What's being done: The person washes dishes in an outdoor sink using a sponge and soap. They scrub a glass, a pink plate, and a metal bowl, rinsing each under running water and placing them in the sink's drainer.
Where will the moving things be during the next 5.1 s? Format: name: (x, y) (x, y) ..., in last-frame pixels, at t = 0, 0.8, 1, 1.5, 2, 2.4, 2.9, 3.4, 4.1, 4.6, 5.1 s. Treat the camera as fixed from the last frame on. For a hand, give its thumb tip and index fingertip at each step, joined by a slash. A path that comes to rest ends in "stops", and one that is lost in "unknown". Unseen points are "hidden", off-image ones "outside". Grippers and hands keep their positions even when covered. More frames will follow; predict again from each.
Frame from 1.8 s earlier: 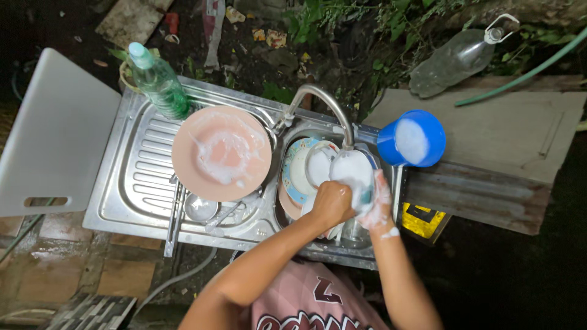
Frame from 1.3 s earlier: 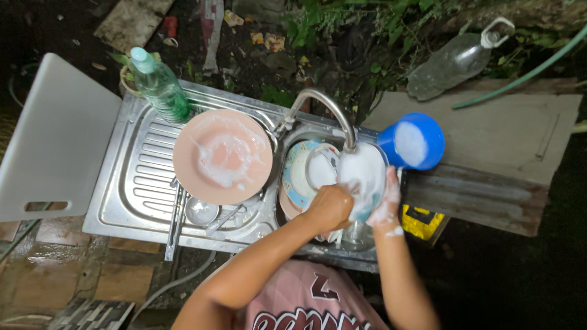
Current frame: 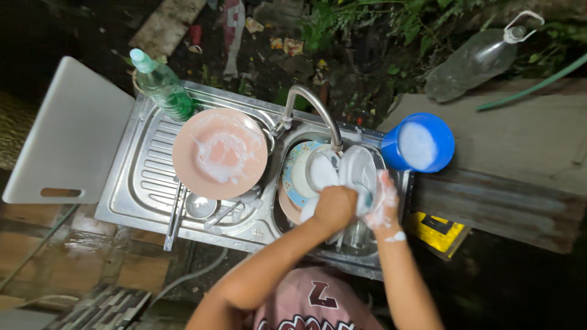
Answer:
shallow oval metal dish: (359, 178) (348, 189) (353, 182) (354, 175) (347, 178) (347, 184) (359, 183) (352, 184) (374, 187) (368, 175) (359, 169)
soapy green sponge: (362, 198) (337, 169) (337, 169) (345, 189) (344, 204) (322, 169) (339, 171) (344, 176) (336, 173) (363, 164) (377, 190)
left hand: (352, 207)/(348, 201) (334, 175)/(337, 171) (335, 177)/(329, 174) (333, 205)/(338, 200) (339, 211)/(341, 201) (331, 168)/(336, 164) (345, 187)/(342, 175) (364, 179)/(357, 170) (349, 172)/(352, 162) (366, 187)/(362, 177) (370, 200)/(377, 181)
right hand: (387, 175)/(365, 168) (370, 178)/(352, 173) (367, 182)/(351, 176) (375, 168)/(360, 165) (364, 175)/(353, 174) (349, 191)/(345, 169) (380, 165)/(362, 163) (340, 196)/(345, 194) (387, 196)/(398, 179) (356, 205)/(360, 196) (384, 185)/(371, 169)

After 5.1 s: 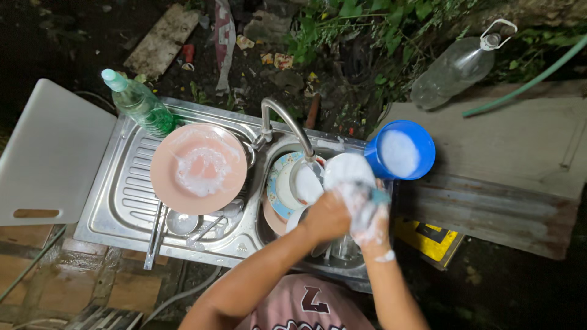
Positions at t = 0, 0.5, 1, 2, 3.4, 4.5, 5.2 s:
shallow oval metal dish: (350, 179) (364, 205) (369, 192) (114, 172) (126, 197) stops
shallow oval metal dish: hidden hidden hidden (350, 195) (330, 186) (345, 184) (355, 181)
soapy green sponge: (367, 199) (347, 175) (350, 204) (139, 186) (331, 195) (348, 205) (331, 190)
left hand: (360, 209)/(366, 190) (356, 191)/(351, 181) (349, 210)/(351, 194) (147, 183)/(136, 181) (323, 205)/(328, 193) (347, 214)/(350, 205) (337, 198)/(338, 188)
right hand: (374, 194)/(363, 178) (396, 205)/(379, 190) (378, 201)/(358, 191) (347, 207)/(345, 203) (353, 196)/(342, 194) (370, 184)/(349, 181) (354, 185)/(367, 169)

